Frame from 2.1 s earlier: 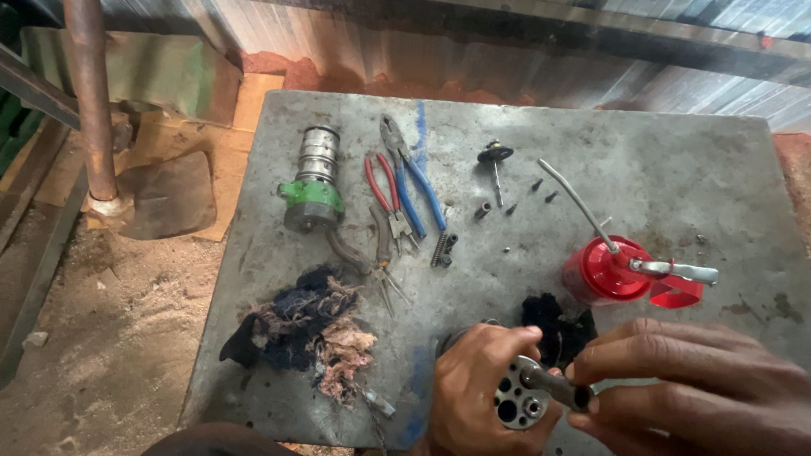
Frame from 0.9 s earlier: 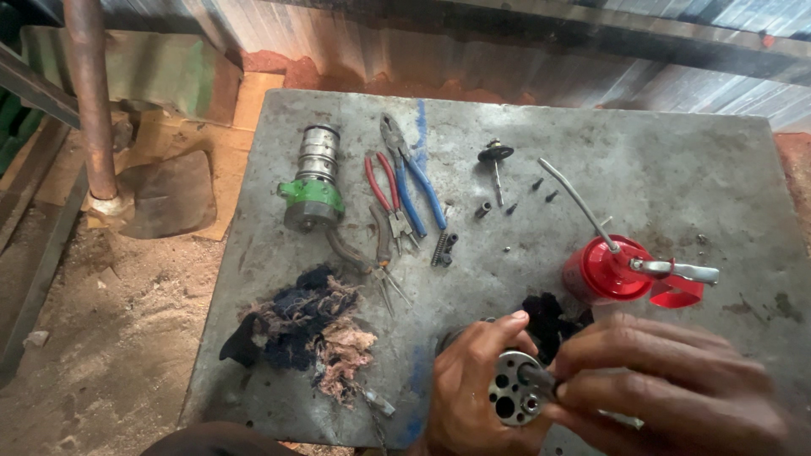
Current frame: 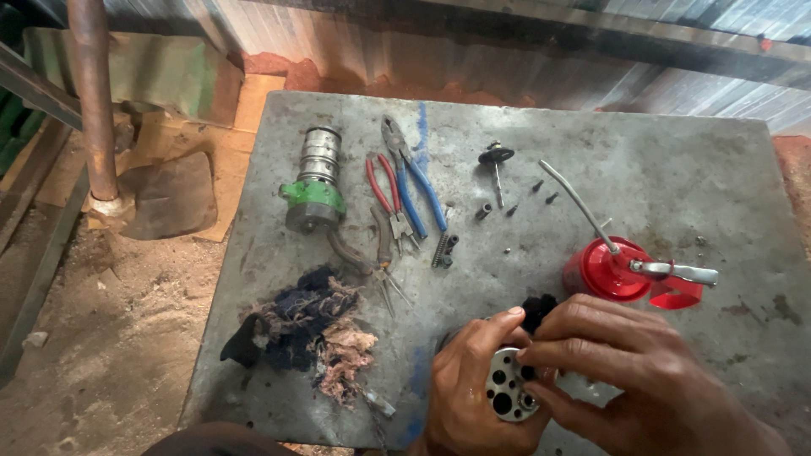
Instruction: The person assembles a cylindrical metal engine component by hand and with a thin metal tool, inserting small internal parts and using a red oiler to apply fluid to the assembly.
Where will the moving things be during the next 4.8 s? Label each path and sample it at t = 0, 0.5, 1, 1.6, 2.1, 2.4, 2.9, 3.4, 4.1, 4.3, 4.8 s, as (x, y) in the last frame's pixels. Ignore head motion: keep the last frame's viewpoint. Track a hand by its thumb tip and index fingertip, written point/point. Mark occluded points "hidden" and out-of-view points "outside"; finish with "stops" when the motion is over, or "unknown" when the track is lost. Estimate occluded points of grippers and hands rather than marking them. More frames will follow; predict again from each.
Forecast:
metal cylinder with bored holes: (509, 383) (499, 374) (510, 382) (519, 382) (535, 405) (533, 391) (488, 347) (485, 347) (483, 347) (483, 343) (492, 347)
red oil can: (611, 271) (611, 271) (611, 271) (611, 271) (611, 271) (611, 271) (611, 271) (609, 266) (697, 310) (726, 325) (736, 328)
dark metal tube plunger: (527, 372) (512, 360) hidden hidden hidden hidden hidden hidden hidden hidden hidden
left hand: (547, 374)/(514, 308) (544, 368)/(492, 298) (554, 379)/(520, 313) (553, 371)/(529, 316) (564, 400)/(556, 337) (555, 384)/(544, 324) (527, 342)/(483, 277) (524, 333)/(481, 277) (521, 332)/(475, 276) (522, 331)/(477, 274) (528, 337)/(489, 278)
right hand: (534, 392)/(530, 359) (553, 395)/(527, 374) (555, 407)/(533, 368) (539, 433)/(531, 362) (613, 396)/(589, 372) (567, 429)/(545, 407) (565, 376)/(519, 329) (687, 236)/(673, 240) unknown

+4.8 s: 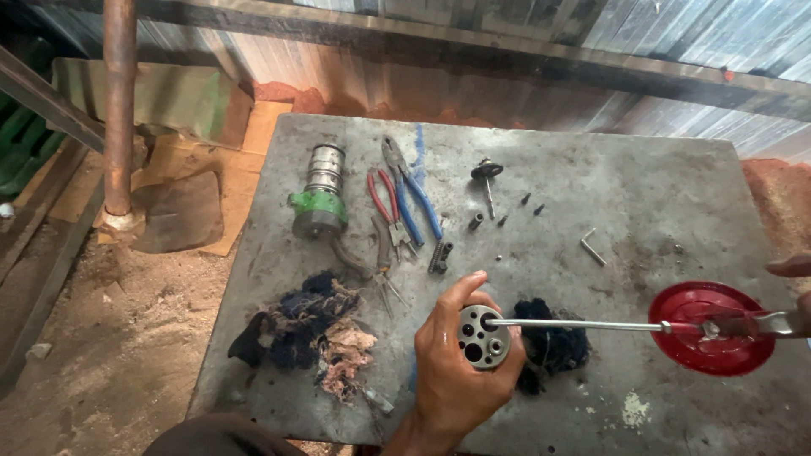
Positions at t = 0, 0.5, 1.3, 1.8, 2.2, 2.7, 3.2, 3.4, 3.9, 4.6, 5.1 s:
red oil can: (711, 328) (714, 332) (716, 337) (711, 338) (719, 327) (748, 327) (741, 350) (727, 350) (724, 355) (724, 357) (675, 312)
left hand: (514, 329)/(477, 273) (513, 327)/(478, 274) (513, 327)/(478, 274) (511, 325)/(477, 274) (519, 333)/(482, 279) (527, 342)/(490, 286) (517, 334)/(489, 303) (520, 334)/(492, 310) stops
right hand: (774, 274)/(736, 274) (776, 275)/(740, 274) (774, 272)/(742, 269) (779, 272)/(748, 267) (777, 266)/(748, 261) (776, 266)/(749, 258) (775, 268)/(750, 259) (774, 268)/(749, 260) (772, 270)/(749, 259) (767, 272)/(747, 258) (774, 269)/(755, 252)

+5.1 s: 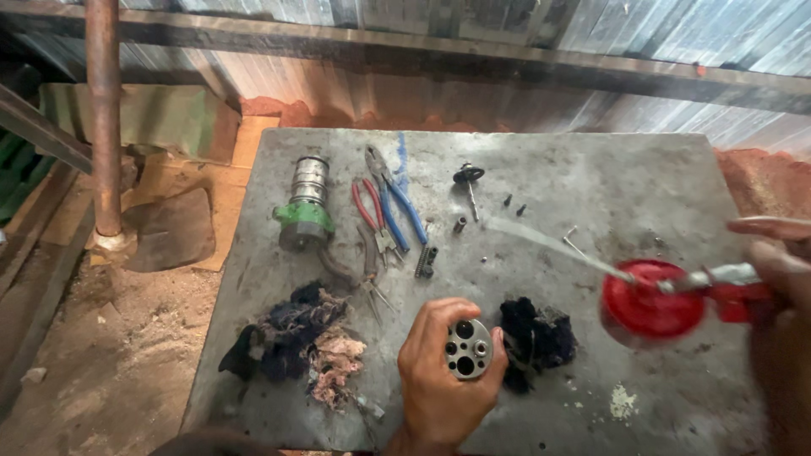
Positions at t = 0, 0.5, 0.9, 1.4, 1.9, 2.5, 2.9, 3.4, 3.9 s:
metal cylinder with bored holes: (468, 348) (457, 345) (466, 355) (474, 364) (473, 357) (468, 354) (470, 361) (471, 361) (463, 355)
red oil can: (653, 303) (552, 279) (559, 273) stops
coil spring: (421, 261) (421, 261) (421, 261) (421, 261) (418, 265) (480, 288) (475, 308) (466, 338) hidden
left hand: (499, 330)/(472, 311) (495, 333)/(455, 304) (503, 343)/(466, 311) (510, 351)/(472, 318) (506, 343)/(468, 309) (501, 343)/(462, 310) (507, 350)/(466, 309) (508, 351)/(464, 310) (492, 342)/(460, 303)
right hand: (743, 257)/(725, 241) (631, 259)/(616, 244) (645, 260)/(628, 240) (632, 249)/(607, 243) (440, 288)/(419, 265) (507, 282)/(513, 262) (479, 347)/(482, 334) (481, 353)/(483, 340) (479, 352)/(474, 334)

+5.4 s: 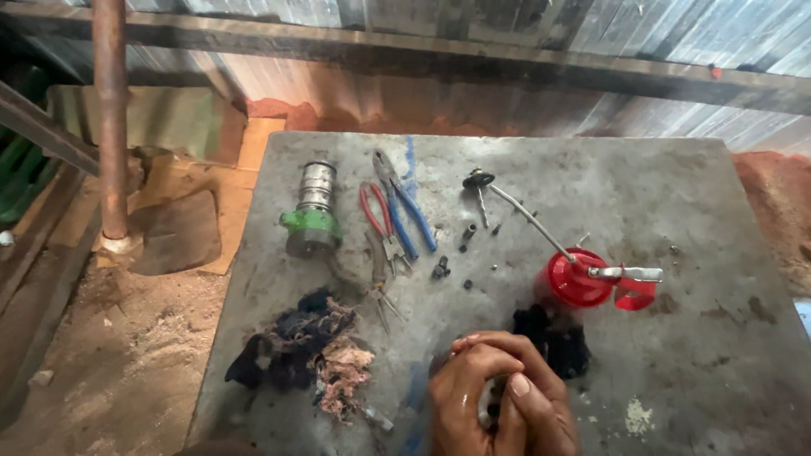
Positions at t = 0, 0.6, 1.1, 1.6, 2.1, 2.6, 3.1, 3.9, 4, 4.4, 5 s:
metal cylinder with bored holes: (493, 399) (494, 388) (491, 382) (486, 360) (446, 349) (453, 347) (482, 347) (501, 362) (491, 365) (483, 373) (488, 387)
coil spring: hidden hidden hidden hidden hidden hidden (497, 341) (537, 370) (540, 354) (498, 314) (472, 297)
left hand: (519, 378)/(511, 367) (517, 368)/(497, 338) (509, 364)/(491, 330) (474, 340)/(467, 300) (441, 323)/(422, 281) (439, 317)/(432, 283) (514, 362)/(480, 294) (540, 370)/(485, 294) (532, 367)/(483, 299) (518, 373)/(478, 313) (525, 376)/(483, 339)
right hand: (517, 382)/(475, 344) (521, 373)/(481, 335) (513, 367)/(481, 333) (540, 326)/(479, 307) (522, 321)/(467, 311) (524, 316)/(486, 298) (574, 296)/(562, 249) (531, 333)/(525, 315) (541, 315)/(531, 301) (502, 309)/(506, 293) (477, 317)/(486, 309)

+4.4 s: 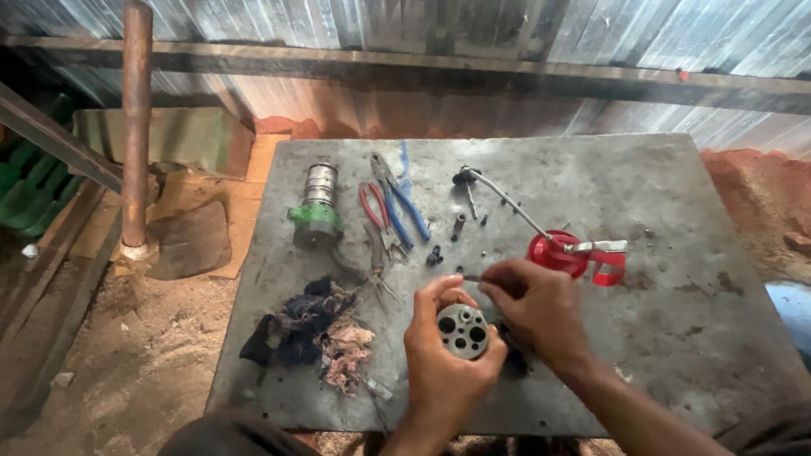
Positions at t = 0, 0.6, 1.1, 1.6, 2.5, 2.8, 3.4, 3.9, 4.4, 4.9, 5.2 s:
metal cylinder with bored holes: (463, 332) (468, 344) (474, 336) (467, 326) (452, 314) (455, 311) (458, 314) (470, 320) (470, 329) (490, 367) (498, 371)
red oil can: (558, 255) (558, 255) (558, 255) (558, 255) (558, 255) (557, 255) (551, 263) (637, 229) (630, 238) (639, 240) (639, 240)
coil spring: (474, 279) (456, 278) stops
left hand: (493, 331)/(457, 280) (501, 335)/(462, 303) (517, 326)/(475, 291) (513, 316)/(476, 295) (489, 305)/(450, 287) (493, 308)/(458, 284) (497, 308)/(456, 285) (508, 331)/(479, 284) (505, 336)/(490, 318) (524, 365)/(506, 347) (530, 368)/(510, 345)
right hand: (484, 285)/(488, 272) (464, 299)/(473, 292) (473, 304)/(473, 290) (477, 298)/(473, 286) (558, 254)/(576, 228) (567, 286)/(574, 232) (548, 275)/(561, 243) (629, 234)/(671, 205) (626, 237)/(660, 223) (505, 279)/(484, 256) (504, 273)/(483, 256)

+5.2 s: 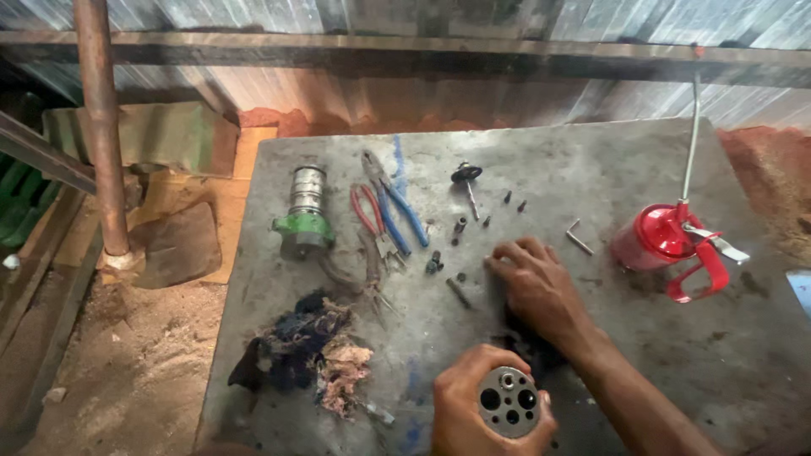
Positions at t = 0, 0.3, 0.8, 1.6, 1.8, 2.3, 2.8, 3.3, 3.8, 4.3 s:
metal cylinder with bored holes: (508, 400) (515, 403) (494, 369) (495, 368) (494, 368) (488, 362) (507, 368) (508, 366) (505, 363) (496, 365)
tiny silver metal part: (495, 267) (498, 270) (507, 258) (540, 303) (541, 301) (541, 299) (542, 297) (544, 292) (544, 281) (580, 261)
left hand: (544, 397)/(521, 370) (549, 401)/(526, 372) (524, 354)/(503, 337) (527, 348)/(501, 330) (527, 349)/(501, 331) (524, 345)/(497, 326) (545, 355)/(516, 336) (544, 353)/(514, 331) (541, 348)/(511, 325) (534, 344)/(505, 324)
right hand: (510, 278)/(486, 259) (502, 276)/(501, 272) (517, 260)/(513, 258) (558, 310)/(549, 300) (556, 305)/(547, 296) (558, 301)/(548, 297) (553, 304)/(546, 292) (559, 303)/(552, 295) (559, 294)/(552, 283) (592, 275)/(586, 268)

